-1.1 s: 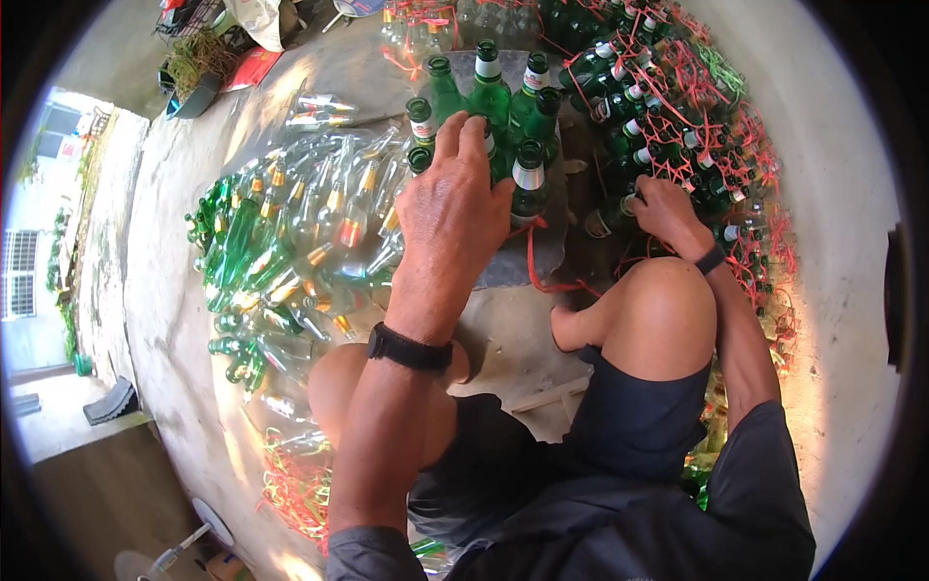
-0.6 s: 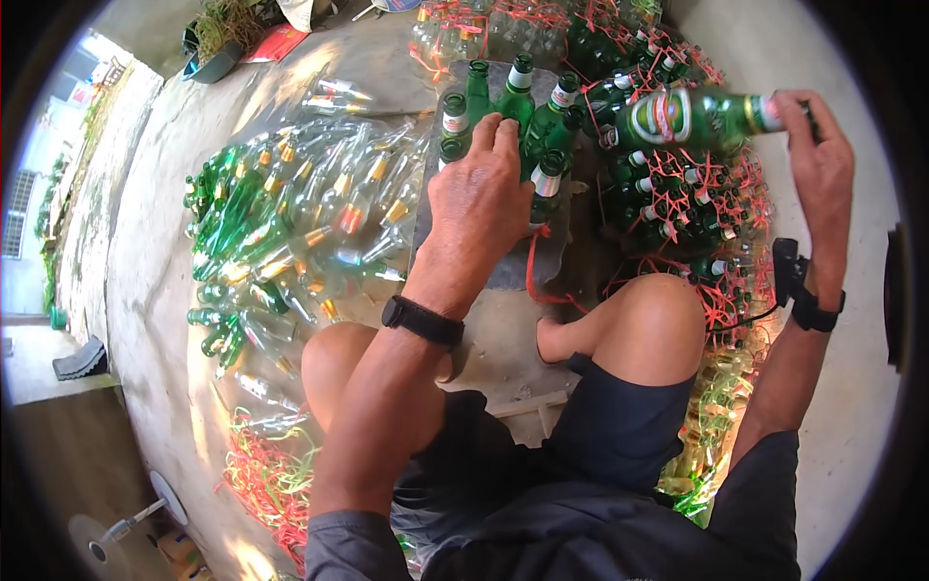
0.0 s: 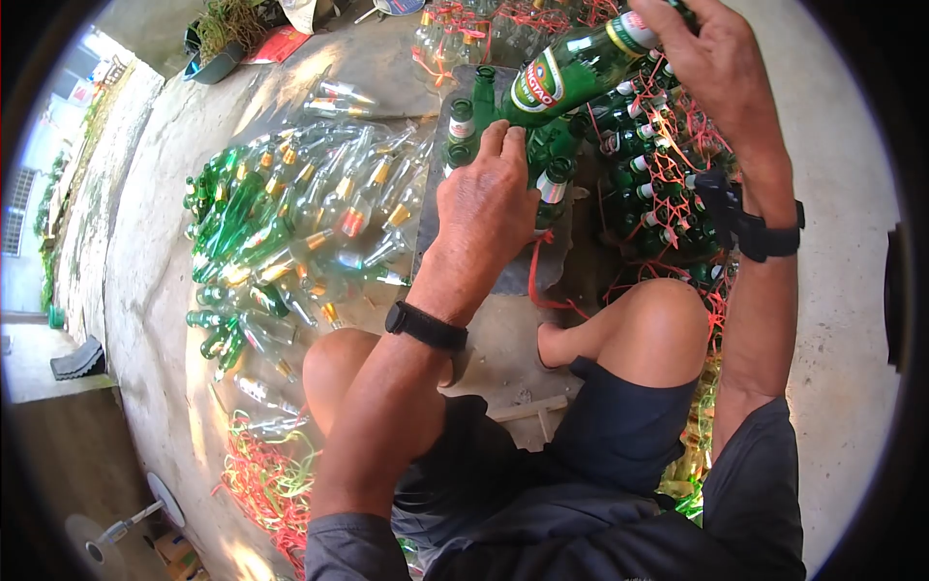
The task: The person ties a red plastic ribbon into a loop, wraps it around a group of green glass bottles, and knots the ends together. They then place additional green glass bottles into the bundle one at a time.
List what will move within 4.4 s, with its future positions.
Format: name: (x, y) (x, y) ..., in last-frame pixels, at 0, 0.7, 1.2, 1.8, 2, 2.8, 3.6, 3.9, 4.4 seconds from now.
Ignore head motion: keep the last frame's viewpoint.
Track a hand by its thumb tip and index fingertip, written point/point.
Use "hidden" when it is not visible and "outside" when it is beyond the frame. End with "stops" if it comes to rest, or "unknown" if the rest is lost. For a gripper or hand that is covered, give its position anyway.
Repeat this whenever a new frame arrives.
green glass beer bottle with label: (575, 70) (542, 90) (531, 108) (524, 125) (525, 126) (522, 127) (522, 124) (518, 123) (555, 123)
right hand: outside/(657, 19) (566, 24)/(597, 32) (532, 58)/(568, 59) (519, 95)/(541, 83) (522, 101)/(544, 89) (520, 104)/(534, 91) (524, 97)/(537, 91) (526, 100)/(538, 94) (559, 73)/(559, 51)

